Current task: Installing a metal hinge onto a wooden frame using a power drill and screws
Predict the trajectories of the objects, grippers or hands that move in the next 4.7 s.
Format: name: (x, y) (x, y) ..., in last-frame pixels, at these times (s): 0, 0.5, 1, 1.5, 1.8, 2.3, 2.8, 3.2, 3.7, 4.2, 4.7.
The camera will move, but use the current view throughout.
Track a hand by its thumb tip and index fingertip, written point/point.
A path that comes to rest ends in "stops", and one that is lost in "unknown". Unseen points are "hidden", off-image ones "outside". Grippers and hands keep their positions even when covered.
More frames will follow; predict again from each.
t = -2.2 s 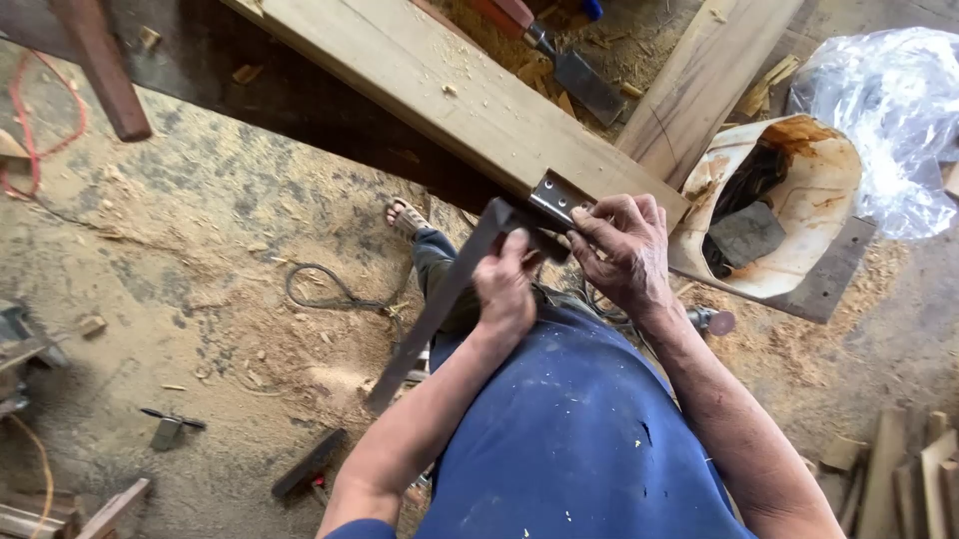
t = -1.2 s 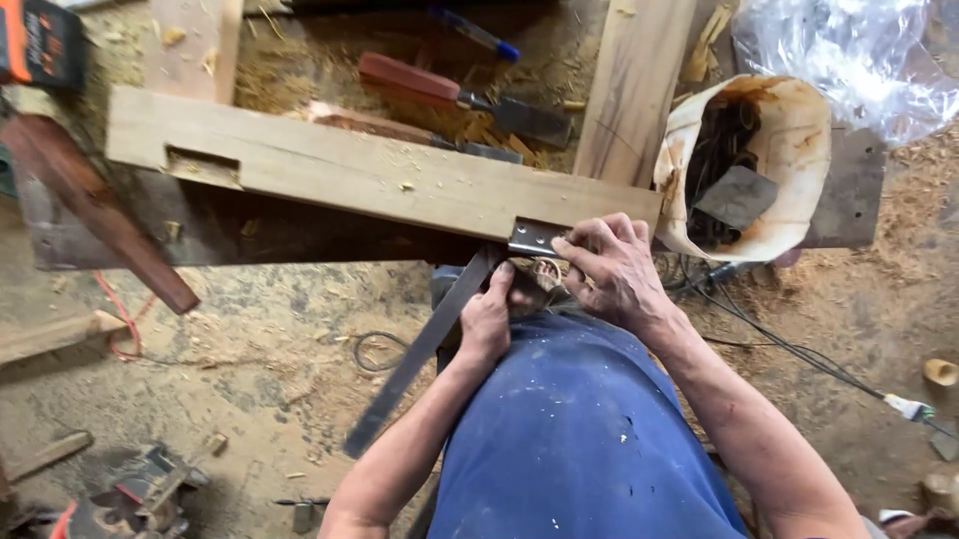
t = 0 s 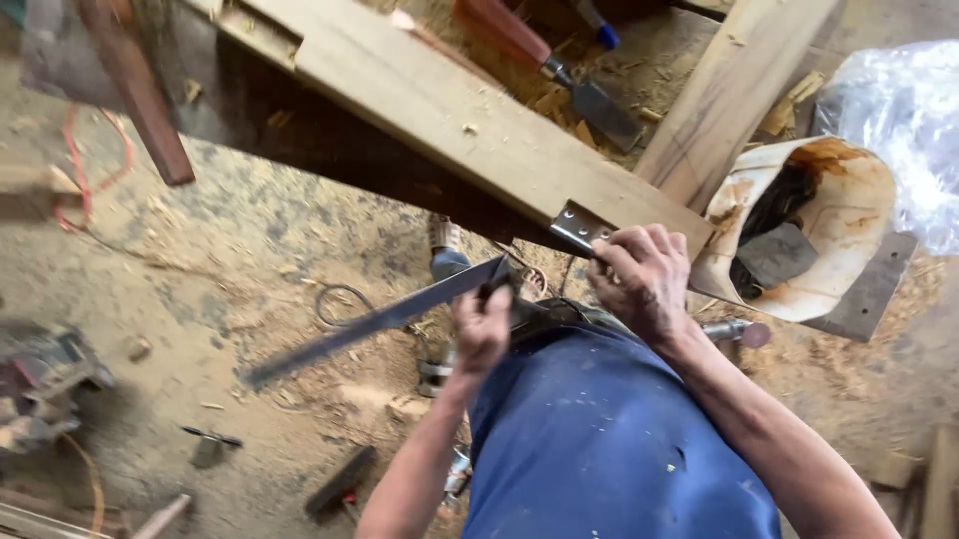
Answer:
metal try square: (382, 319) (370, 270) (488, 330) (489, 340) (477, 343) (476, 345) (480, 341) (481, 340) (384, 236) outside outside
metal hinge: (584, 232) (626, 251) (651, 308) (652, 327) (647, 329) (647, 330) (650, 325) (651, 323) (647, 315) (600, 279) (552, 281)
left hand: (508, 288)/(514, 294) (437, 345)/(438, 341) (362, 373)/(389, 367) (361, 383)/(374, 378) (352, 395)/(357, 390) (350, 401)/(357, 392) (353, 397)/(362, 387) (354, 397)/(367, 385) (368, 328)/(379, 318) outside outside
right hand: (595, 259)/(593, 252) (645, 268)/(655, 272) (651, 329)/(677, 329) (655, 348)/(676, 347) (647, 349)/(672, 349) (649, 350)/(671, 349) (651, 349)/(676, 345) (652, 346)/(679, 344) (656, 338)/(678, 336) (602, 301)/(620, 295) (547, 309)/(571, 313)

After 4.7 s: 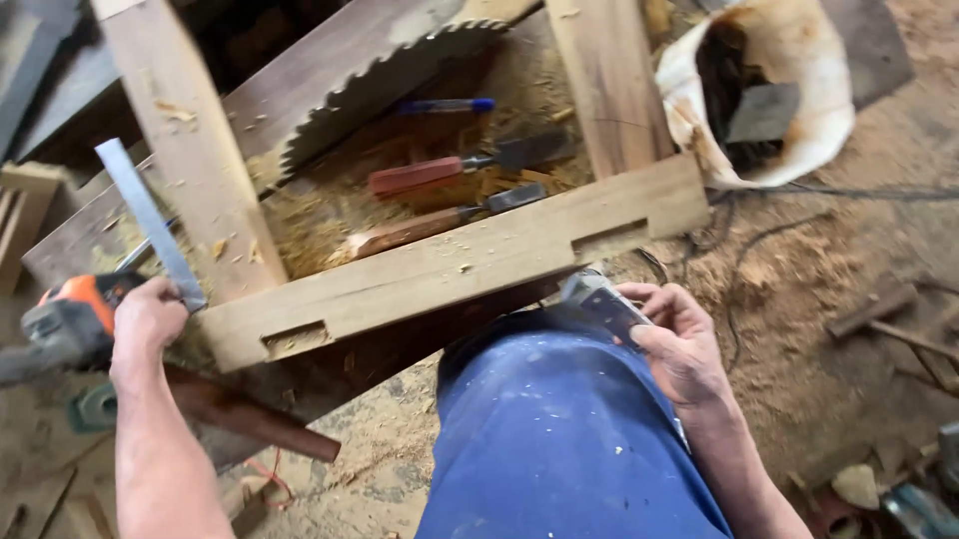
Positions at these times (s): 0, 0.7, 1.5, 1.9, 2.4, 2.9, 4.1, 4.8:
metal try square: (153, 225) (152, 185) stops
metal hinge: (614, 313) (554, 332) (611, 254) (613, 241) stops
left hand: (164, 315)/(184, 306) (547, 339)/(547, 321) (603, 290)/(592, 286) (594, 258)/(597, 236) (594, 251)/(606, 230) (588, 252)/(605, 236) (573, 264)/(581, 241) (157, 410)/(148, 417)
right hand: (631, 336)/(650, 324) (583, 353)/(580, 351) (622, 255)/(621, 263) (614, 253)/(616, 261) (600, 254)/(603, 269) (598, 239)/(583, 272) (610, 233)/(624, 239) (613, 231)/(617, 241)

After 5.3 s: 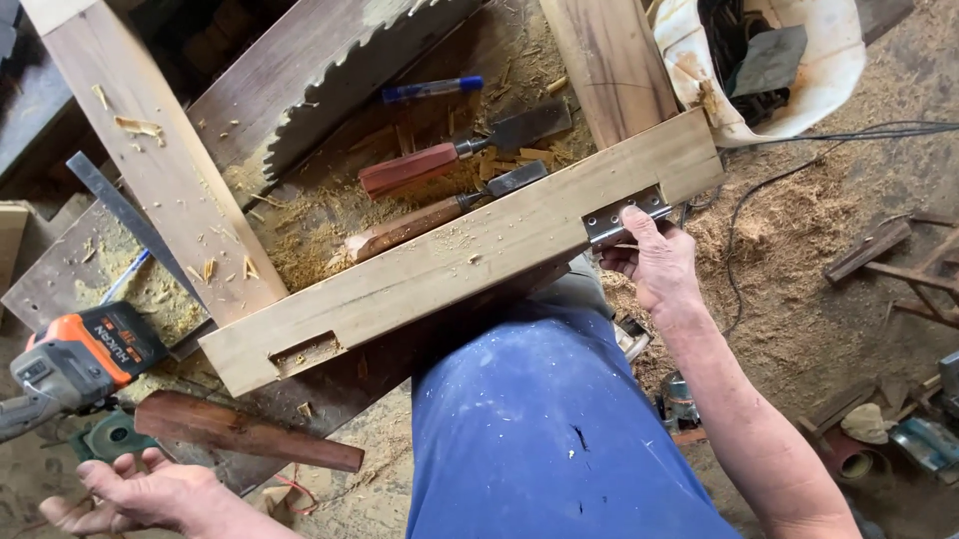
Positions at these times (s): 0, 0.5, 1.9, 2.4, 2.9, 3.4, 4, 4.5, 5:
metal hinge: (625, 217) (622, 218) (626, 219) (626, 224) (643, 228) (621, 226) stops
gray and orange cordless drill: (60, 377) (60, 377) hidden (37, 482) (28, 508) (352, 386) (444, 306) (423, 298) (448, 293)
left hand: (83, 480)/(59, 494) (12, 451)/(36, 449) unknown
right hand: (622, 207)/(627, 220) (619, 203)/(623, 215) (626, 207)/(633, 228) (622, 214)/(629, 233) (637, 215)/(650, 229) (624, 217)/(625, 236) (619, 219)/(627, 244) (614, 219)/(619, 236) (612, 221)/(617, 240)

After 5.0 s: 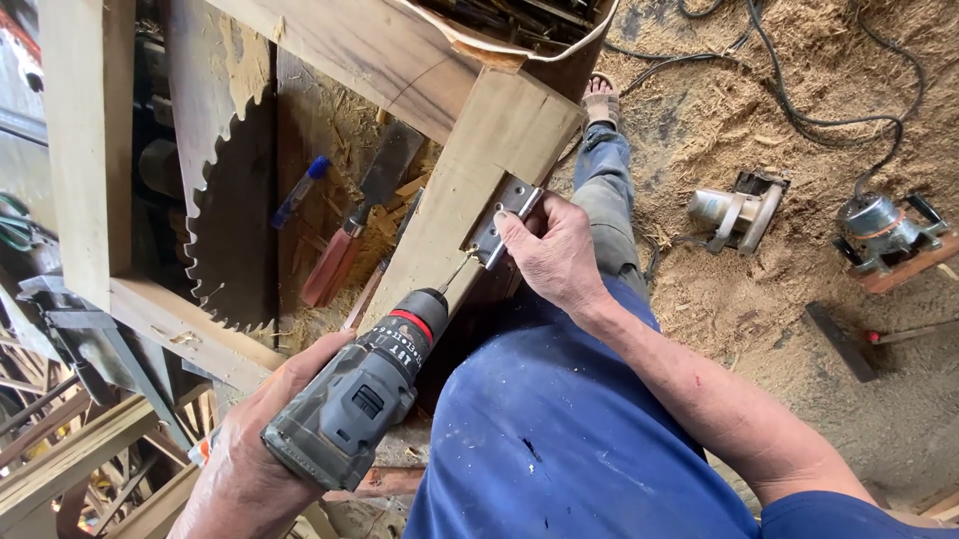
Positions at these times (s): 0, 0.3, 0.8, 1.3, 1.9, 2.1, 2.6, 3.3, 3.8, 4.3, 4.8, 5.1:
gray and orange cordless drill: (351, 401) (352, 396) (349, 394) (355, 385) (355, 381) (356, 378) (360, 369) (367, 371) (377, 365) (390, 349) (348, 360) (363, 343)
left hand: (355, 439)/(348, 334) (349, 426)/(354, 334) (354, 434)/(362, 329) (359, 422)/(381, 336) (353, 416)/(380, 332) (365, 417)/(381, 346) (367, 409)/(381, 321) (369, 410)/(393, 319) (377, 406)/(398, 319) (379, 394)/(404, 305) (345, 396)/(359, 272) (347, 384)/(381, 283)
right hand: (499, 214)/(515, 230) (499, 216)/(520, 233) (498, 215)/(517, 237) (498, 214)/(518, 236) (498, 212)/(516, 233) (498, 212)/(516, 232) (496, 212)/(528, 239) stops

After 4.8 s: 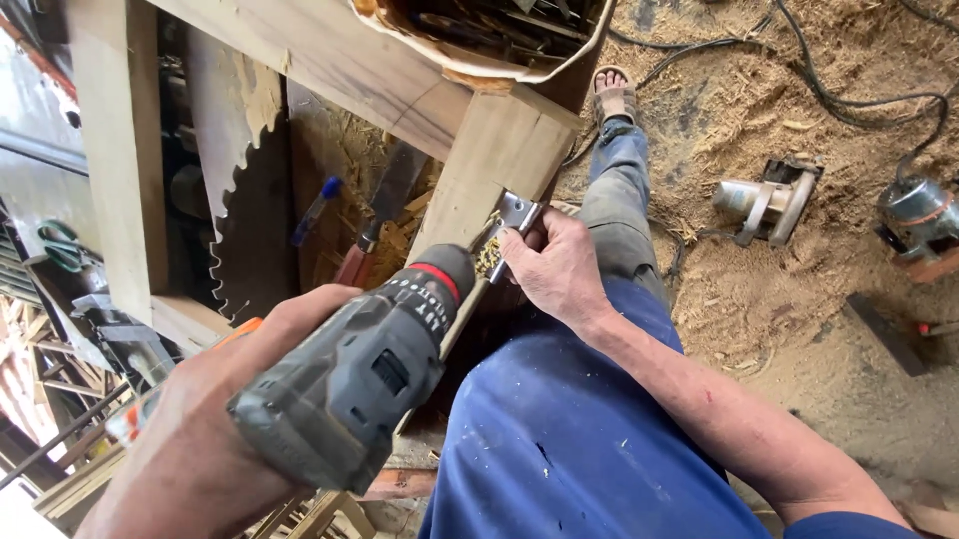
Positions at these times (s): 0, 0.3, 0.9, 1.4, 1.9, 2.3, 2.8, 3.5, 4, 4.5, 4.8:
metal hinge: (509, 234) (508, 235) (508, 233) (513, 232) (506, 235) (509, 227) (508, 231) (517, 223) (521, 214) (427, 260) (379, 284)
gray and orange cordless drill: (345, 382) (360, 364) (370, 364) (382, 359) (369, 377) (388, 343) (380, 349) (394, 320) (412, 297) outside (308, 514)
left hand: (343, 416)/(354, 297) (347, 404)/(376, 305) (369, 406)/(389, 317) (384, 395)/(394, 317) (372, 408)/(390, 309) (393, 398)/(404, 286) (383, 399)/(399, 294) (362, 354)/(393, 293) (359, 354)/(413, 259) outside/(256, 482) (310, 535)/(304, 460)
right hand: (500, 230)/(529, 253) (501, 230)/(532, 251) (501, 229)/(532, 251) (502, 229)/(528, 251) (502, 233)/(535, 254) (503, 233)/(537, 257) (503, 234)/(536, 254) (501, 232)/(528, 251) (501, 226)/(530, 251) (421, 320)/(427, 315) (392, 313)/(387, 296)

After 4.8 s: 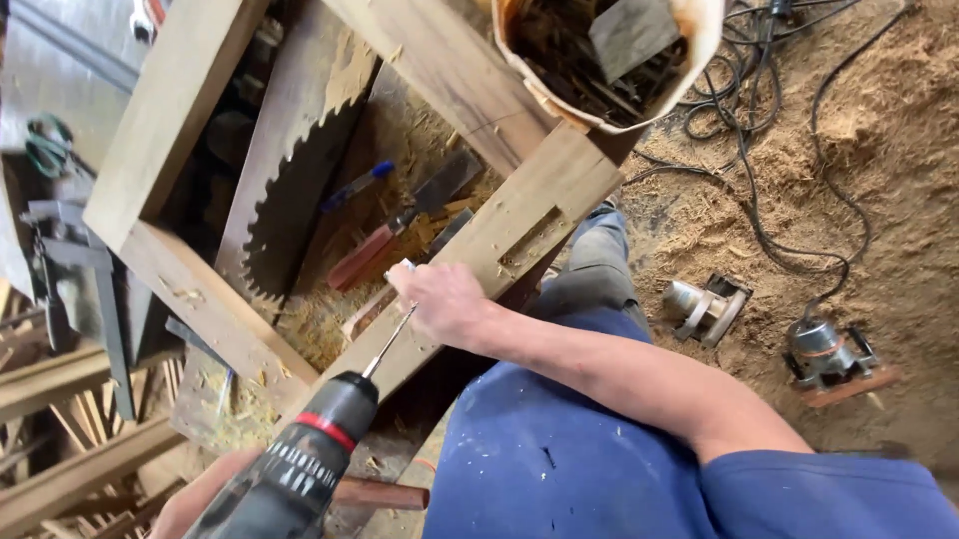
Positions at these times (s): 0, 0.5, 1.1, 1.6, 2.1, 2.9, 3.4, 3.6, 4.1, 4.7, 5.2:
metal hinge: (402, 279) (427, 311) stops
gray and orange cordless drill: (285, 476) (457, 367) (480, 349) (485, 329) (499, 299) (510, 286) (508, 293) (502, 308) (498, 305) (520, 286) (517, 286)
left hand: (284, 497)/(291, 423) (461, 407)/(459, 317) (479, 407)/(482, 297) (495, 368)/(488, 294) (491, 311)/(480, 282) (504, 295)/(488, 275) (490, 296)/(479, 278) (485, 311)/(470, 303) (470, 312)/(467, 299) (501, 290)/(494, 275) (492, 289)/(489, 274)
right hand: (411, 305)/(410, 290) (520, 354)/(516, 312) (540, 327)/(546, 302) (578, 298)/(563, 288) (554, 305)/(508, 289) (550, 295)/(511, 278) (551, 299)/(513, 285) (558, 312)/(511, 300) (554, 308)/(507, 297) (572, 286)/(534, 272) (571, 290)/(531, 270)

